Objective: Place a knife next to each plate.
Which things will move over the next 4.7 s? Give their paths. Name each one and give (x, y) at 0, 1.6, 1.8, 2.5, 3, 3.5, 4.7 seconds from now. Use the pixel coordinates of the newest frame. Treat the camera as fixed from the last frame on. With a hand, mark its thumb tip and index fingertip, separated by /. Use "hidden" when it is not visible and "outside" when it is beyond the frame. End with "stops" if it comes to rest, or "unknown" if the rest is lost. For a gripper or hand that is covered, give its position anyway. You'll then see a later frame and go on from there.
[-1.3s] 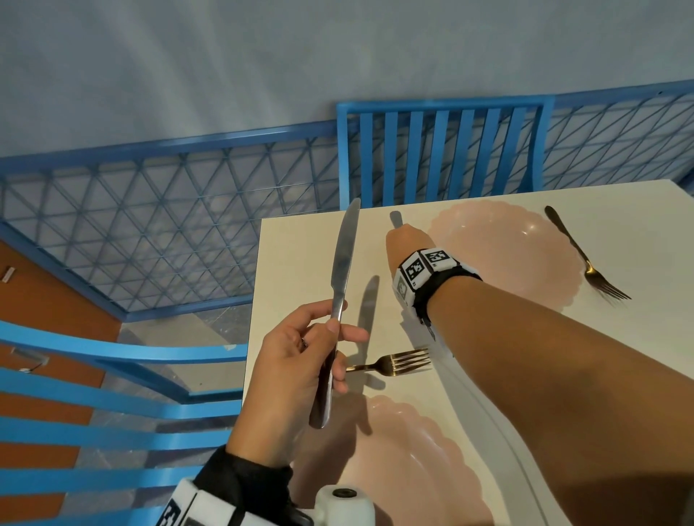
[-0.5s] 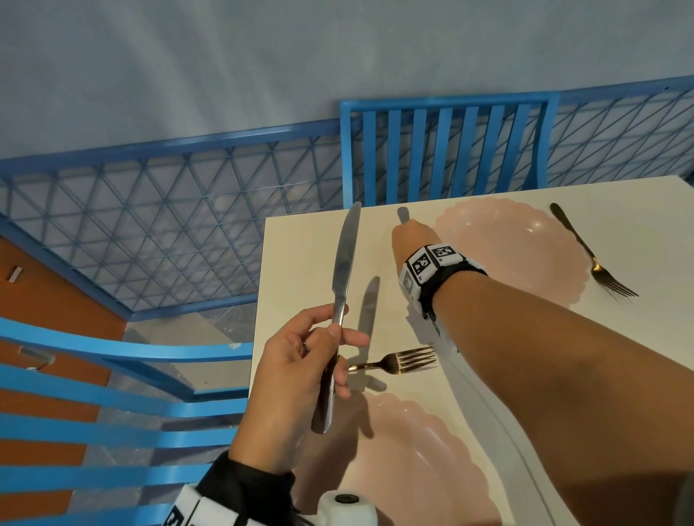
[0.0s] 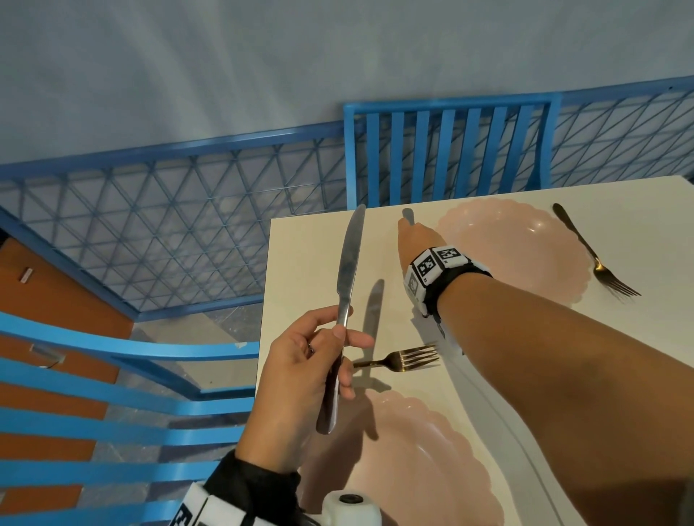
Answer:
silver table knife: (410, 219) (419, 259) stops

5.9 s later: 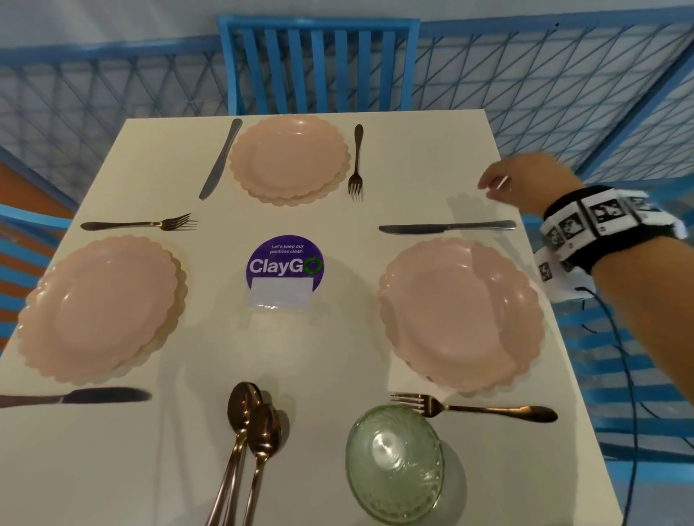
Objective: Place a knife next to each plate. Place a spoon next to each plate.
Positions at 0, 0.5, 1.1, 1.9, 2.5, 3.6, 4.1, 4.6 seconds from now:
copper spoon: (258, 469) (258, 469) (267, 484) (235, 423) (437, 180) (442, 211) stops
copper spoon: (239, 461) (239, 461) (257, 477) (203, 350) (262, 234) (270, 271) stops
copper spoon: (235, 450) (235, 450) (254, 453) (200, 341) (253, 230) (259, 272) stops

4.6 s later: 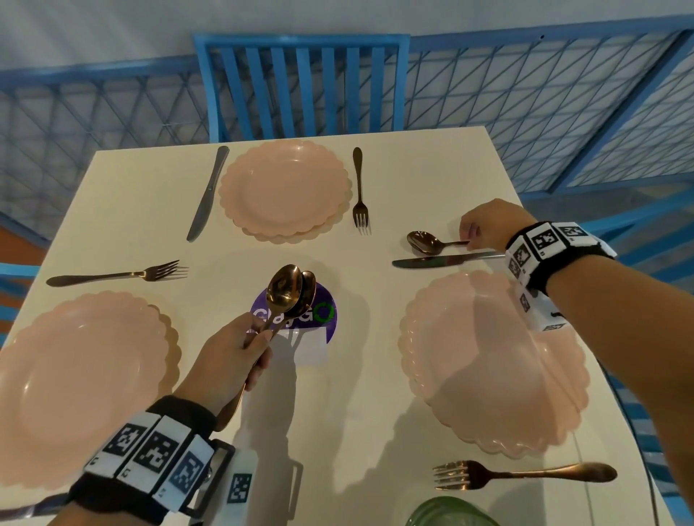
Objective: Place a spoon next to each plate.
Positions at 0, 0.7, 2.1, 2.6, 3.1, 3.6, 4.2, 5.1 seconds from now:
silver table knife: (208, 193) (208, 193) (208, 193) (208, 193) (208, 193) (208, 193) (224, 173) (255, 207)
copper spoon: (275, 328) (275, 293) (63, 125) (186, 174) (194, 192) (191, 191) (194, 196) (194, 196)
copper spoon: (264, 329) (260, 299) outside (16, 220) (30, 233) (30, 238) (21, 246) (19, 250)
left hand: (269, 330)/(270, 340) (268, 297)/(273, 301) outside (20, 224)/(25, 224) (33, 238)/(40, 236) (33, 245)/(38, 243) (25, 252)/(29, 248) (22, 257)/(29, 252)
right hand: (470, 242)/(465, 236) (325, 239)/(299, 227) (34, 132)/(53, 125) (164, 180)/(195, 169) (185, 198)/(197, 195) (186, 198)/(190, 187) (199, 174)/(216, 173) (196, 178)/(210, 160)

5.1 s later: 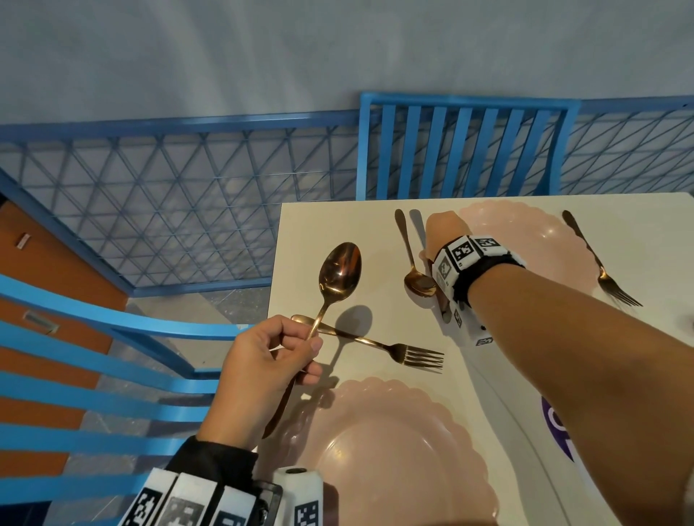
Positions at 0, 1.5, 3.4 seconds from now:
silver table knife: (429, 266) (414, 226) (414, 226)
copper spoon: (411, 257) (414, 256) (438, 298)
right hand: (427, 240)/(432, 220) (410, 260)/(425, 228) unknown

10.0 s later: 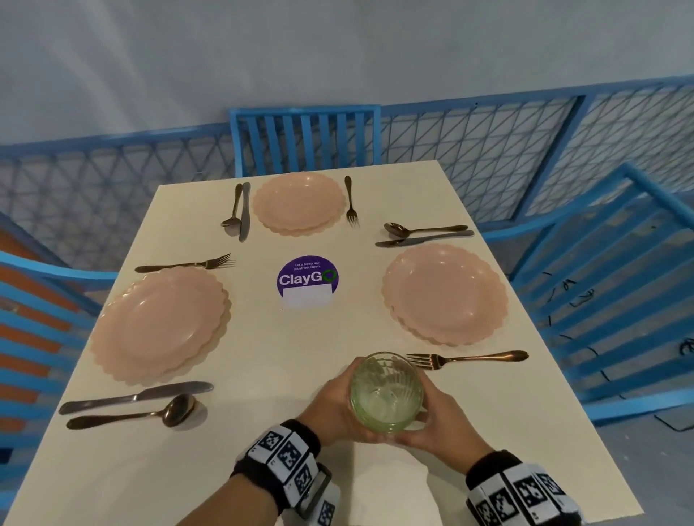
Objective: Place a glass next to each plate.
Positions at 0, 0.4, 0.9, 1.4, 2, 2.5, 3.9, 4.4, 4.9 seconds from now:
ribbed green drinking glass: (385, 401) (307, 389) (220, 362) (229, 334) (233, 355) stops
ribbed green drinking glass: (387, 389) (303, 376) (209, 323) (264, 290) (256, 297) (202, 292) (250, 225) (239, 222) (239, 222)
ribbed green drinking glass: (386, 396) (305, 383) (214, 335) (265, 305) (258, 312) (209, 310) (131, 269) (126, 266) (211, 262)
left hand: (385, 439)/(378, 370) (313, 436)/(300, 364) (238, 399)/(213, 335) (239, 360)/(213, 316) (226, 376)/(181, 304) (231, 342)/(206, 288) (157, 284)/(144, 264) (153, 288)/(135, 256) (232, 298)/(202, 242)
right hand: (379, 439)/(391, 365) (293, 436)/(302, 354) (185, 382)/(218, 297) (237, 340)/(274, 270) (227, 348)/(271, 277) (174, 346)/(212, 264) (239, 239)/(260, 211) (245, 223)/(265, 193) (197, 300)/(211, 229)

